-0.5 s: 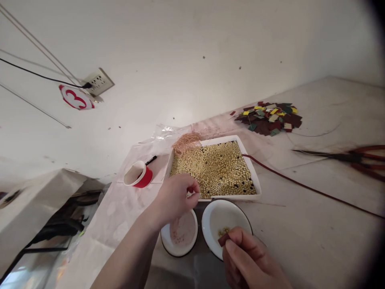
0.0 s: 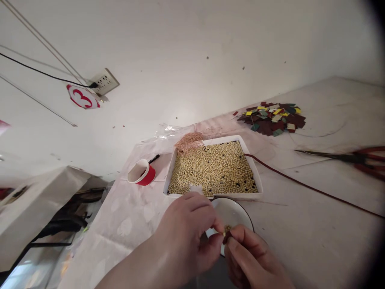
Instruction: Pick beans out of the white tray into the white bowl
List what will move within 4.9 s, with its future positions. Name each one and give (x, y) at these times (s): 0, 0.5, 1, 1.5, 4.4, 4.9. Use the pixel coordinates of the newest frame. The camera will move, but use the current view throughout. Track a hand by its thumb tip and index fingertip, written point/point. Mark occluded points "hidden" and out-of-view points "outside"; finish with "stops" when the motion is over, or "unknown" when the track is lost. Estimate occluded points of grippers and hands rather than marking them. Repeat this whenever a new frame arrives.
small reddish-brown sandpaper piece: (227, 237) (225, 237) (233, 234) (257, 227) hidden hidden
small yellow bean: (223, 234) (219, 236) (217, 222) (216, 230) hidden hidden
left hand: (214, 234)/(222, 236) (211, 234)/(219, 238) (208, 224)/(215, 226) (213, 230)/(217, 229) (197, 194)/(201, 192) (200, 186)/(198, 182)
right hand: (226, 234)/(233, 255) (224, 233)/(235, 254) (234, 233)/(237, 250) (256, 229)/(263, 240) unknown

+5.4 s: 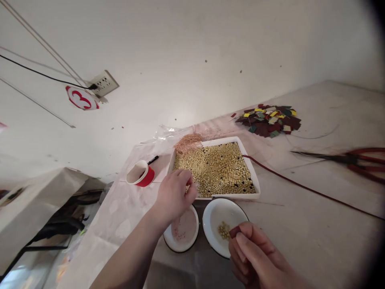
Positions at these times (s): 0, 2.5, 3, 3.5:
left hand: (190, 184)/(192, 188) (189, 185)/(192, 185) (195, 184)/(193, 179) (193, 186)/(195, 189)
right hand: (234, 229)/(233, 243) (235, 236)/(239, 258) unknown

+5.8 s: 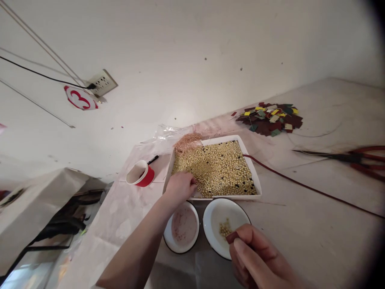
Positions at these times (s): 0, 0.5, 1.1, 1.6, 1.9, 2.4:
small yellow bean: hidden hidden (229, 246) (229, 243) (220, 231) hidden
left hand: (196, 185)/(195, 180) (193, 189)/(194, 193) (225, 239)/(227, 245) (224, 236)/(224, 241) (217, 228)/(217, 232) (193, 189)/(196, 189)

